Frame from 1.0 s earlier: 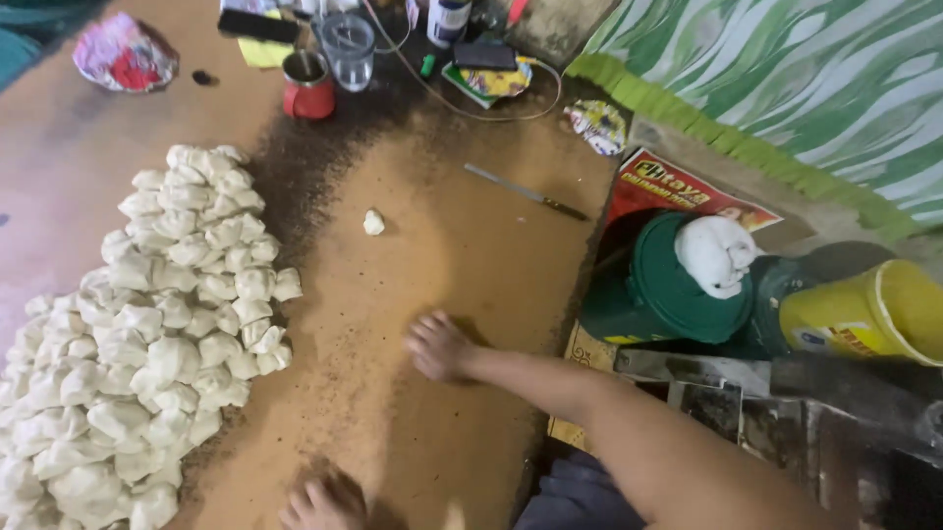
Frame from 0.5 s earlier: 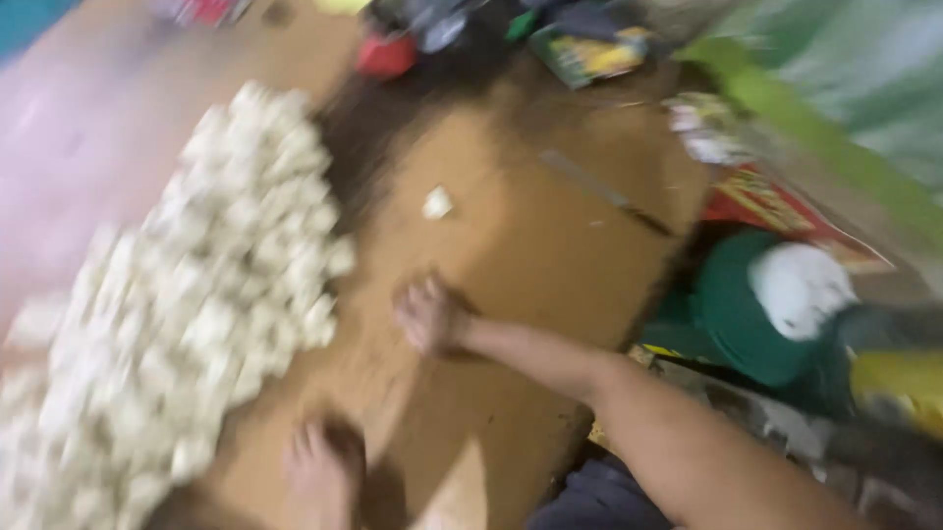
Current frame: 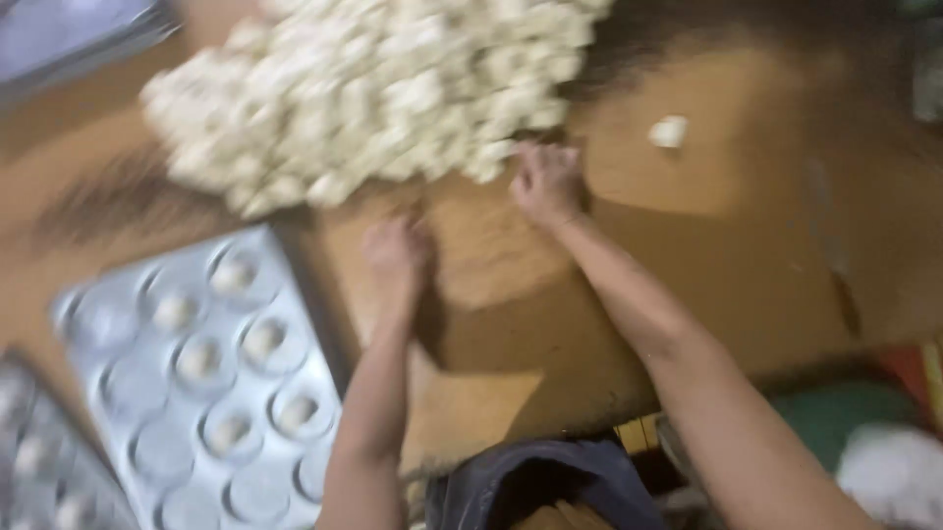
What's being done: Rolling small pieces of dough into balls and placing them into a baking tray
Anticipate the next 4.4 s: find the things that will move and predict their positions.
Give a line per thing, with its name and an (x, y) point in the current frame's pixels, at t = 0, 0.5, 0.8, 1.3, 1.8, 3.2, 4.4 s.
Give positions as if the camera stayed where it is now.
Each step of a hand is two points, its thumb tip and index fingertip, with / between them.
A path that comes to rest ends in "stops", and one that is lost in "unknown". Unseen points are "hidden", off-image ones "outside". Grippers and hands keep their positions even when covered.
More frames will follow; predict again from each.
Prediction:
small dough ball: hidden (344, 451) (262, 491) hidden hidden (258, 512) (258, 512)
small dough ball: hidden (375, 398) (313, 490) hidden hidden hidden (313, 500)
small dough ball: hidden hidden hidden (345, 202) hidden hidden (111, 394)
small dough ball: hidden hidden hidden hidden (608, 356) (563, 235) (107, 333)
left hand: (419, 243)/(411, 233) (344, 462)/(321, 441) (262, 505)/(237, 491) (363, 242)/(340, 218) (462, 341)/(444, 332) (435, 277)/(426, 270) (126, 395)/(83, 393)
right hand: (520, 183)/(526, 170) (374, 416)/(370, 392) (316, 484)/(286, 466) (380, 156)/(383, 148) (601, 351)/(606, 335) (552, 235)/(558, 229) (210, 200)/(230, 183)

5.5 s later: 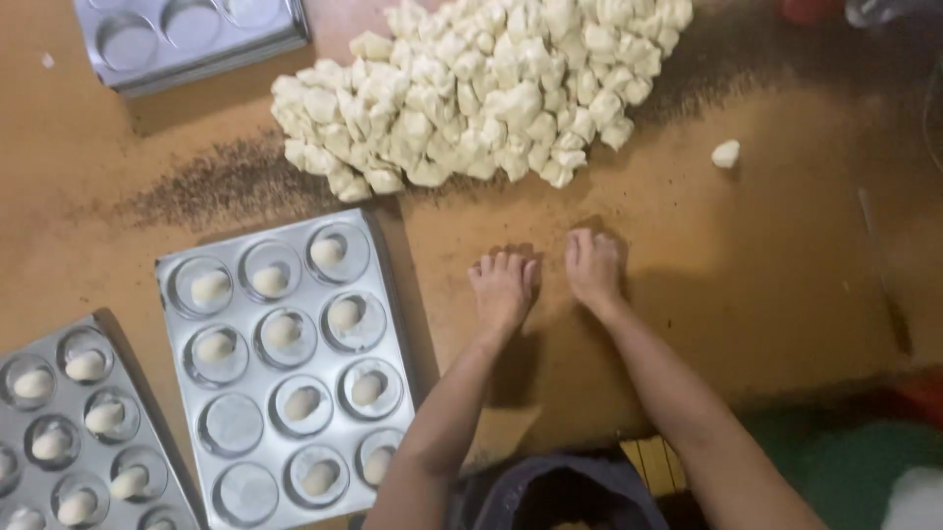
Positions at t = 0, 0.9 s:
small dough piece: (594, 258) (579, 244)
left hand: (529, 274)/(517, 274) (518, 242)/(511, 243)
right hand: (571, 249)/(577, 244) (565, 240)/(566, 224)

